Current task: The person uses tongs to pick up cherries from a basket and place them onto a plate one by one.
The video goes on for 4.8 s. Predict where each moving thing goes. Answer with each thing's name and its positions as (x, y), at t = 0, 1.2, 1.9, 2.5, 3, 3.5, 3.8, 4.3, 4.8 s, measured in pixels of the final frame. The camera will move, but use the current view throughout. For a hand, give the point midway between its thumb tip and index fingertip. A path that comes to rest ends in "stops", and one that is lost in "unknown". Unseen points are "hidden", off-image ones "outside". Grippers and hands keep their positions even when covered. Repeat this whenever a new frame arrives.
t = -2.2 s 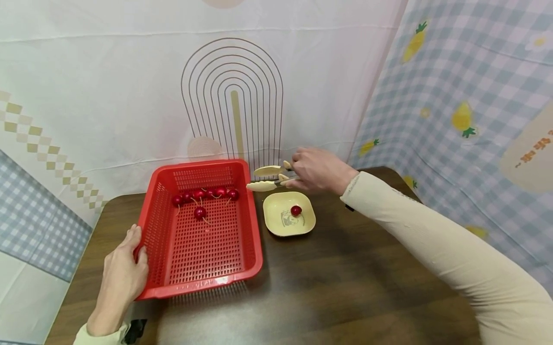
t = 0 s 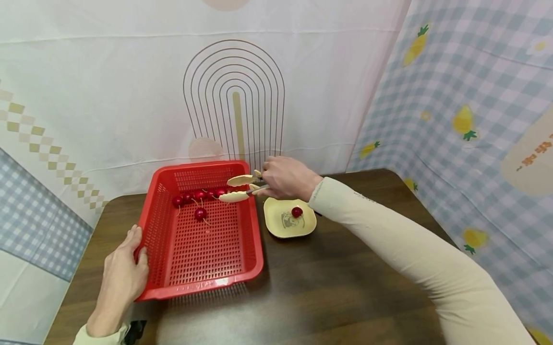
yellow-tipped metal tongs: (255, 185) (244, 192) (237, 196) (234, 198) (229, 201) (226, 203) stops
right hand: (268, 190) (253, 196) (248, 202) (243, 203) (238, 205) (236, 208) (236, 209) (231, 209) (231, 209)

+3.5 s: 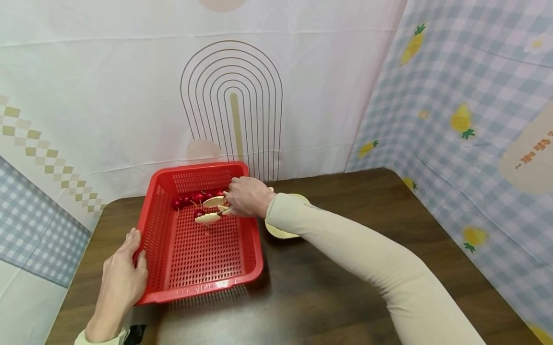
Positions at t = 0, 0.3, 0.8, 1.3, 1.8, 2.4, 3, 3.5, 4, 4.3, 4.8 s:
yellow-tipped metal tongs: (226, 204) (225, 205) (223, 206) (222, 207) (223, 207) (225, 205) (228, 203) (233, 201) (236, 200) (238, 199) (241, 198)
red cherry with stem: (198, 215) (198, 215) (198, 215) (198, 214) (199, 214) (203, 213) (205, 209) (209, 208) (211, 206) stops
right hand: (235, 209) (235, 211) (231, 210) (230, 210) (230, 211) (234, 210) (237, 207) (241, 204) (245, 204) (246, 203) (251, 202)

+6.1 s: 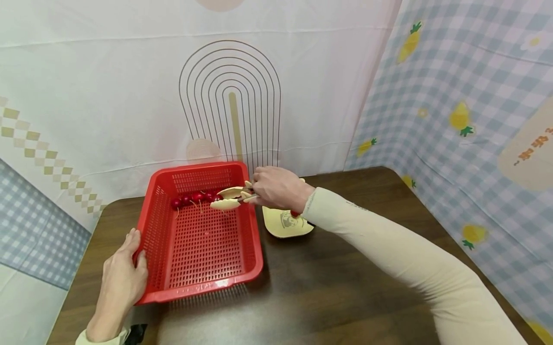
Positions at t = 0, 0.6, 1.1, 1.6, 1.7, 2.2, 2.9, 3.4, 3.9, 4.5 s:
yellow-tipped metal tongs: (247, 194) (255, 190) (260, 189) (265, 188) (266, 188) (273, 188) (283, 189) (292, 188) (297, 190) (300, 194)
red cherry with stem: (218, 198) (224, 194) (229, 193) (232, 192) (233, 192) (239, 191) (249, 189) (258, 188) (262, 190) (268, 195)
right hand: (259, 198) (268, 197) (274, 196) (278, 195) (279, 195) (286, 195) (296, 195) (305, 196) (309, 199) (311, 202)

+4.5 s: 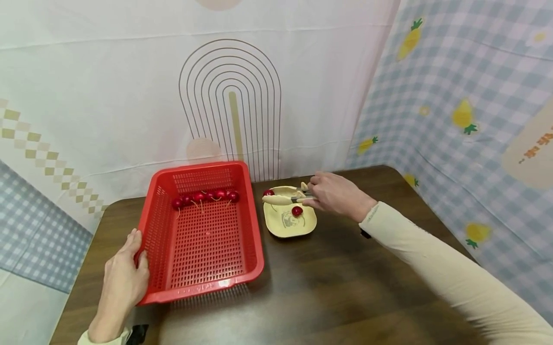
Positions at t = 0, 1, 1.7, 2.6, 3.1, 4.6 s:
yellow-tipped metal tongs: (302, 194) (303, 195) (304, 195) (300, 186) (295, 180) (274, 171)
red cherry with stem: (269, 195) (271, 197) (285, 214) stops
right hand: (312, 201) (312, 202) (314, 201) (310, 193) (305, 186) (285, 177)

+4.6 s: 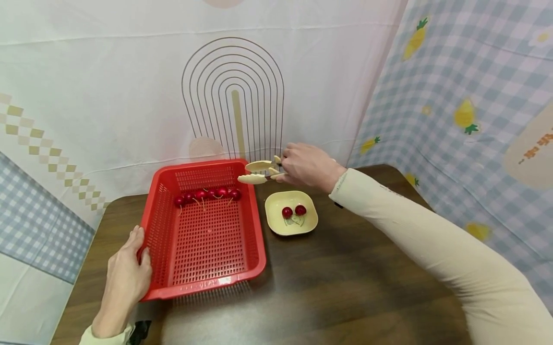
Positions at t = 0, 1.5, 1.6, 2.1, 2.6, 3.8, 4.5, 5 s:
yellow-tipped metal tongs: (276, 170) (258, 171) (258, 171) (255, 172) (250, 176) (245, 182) stops
right hand: (287, 176) (266, 178) (265, 178) (260, 177) (256, 175) (247, 186) stops

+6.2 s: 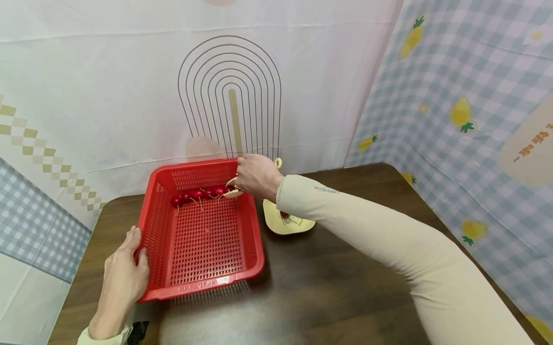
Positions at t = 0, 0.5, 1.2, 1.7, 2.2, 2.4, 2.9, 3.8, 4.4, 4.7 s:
yellow-tipped metal tongs: (246, 179) (249, 179) (258, 175) (266, 174) (274, 175) (280, 175) (292, 177) (303, 190) stops
red cherry with stem: (230, 189) (230, 190) (233, 185) (237, 180) (243, 178) (247, 177) (258, 179) (272, 193) (286, 206) (286, 206)
right hand: (252, 183) (255, 182) (265, 181) (275, 181) (284, 181) (289, 181) (300, 184) (309, 194) stops

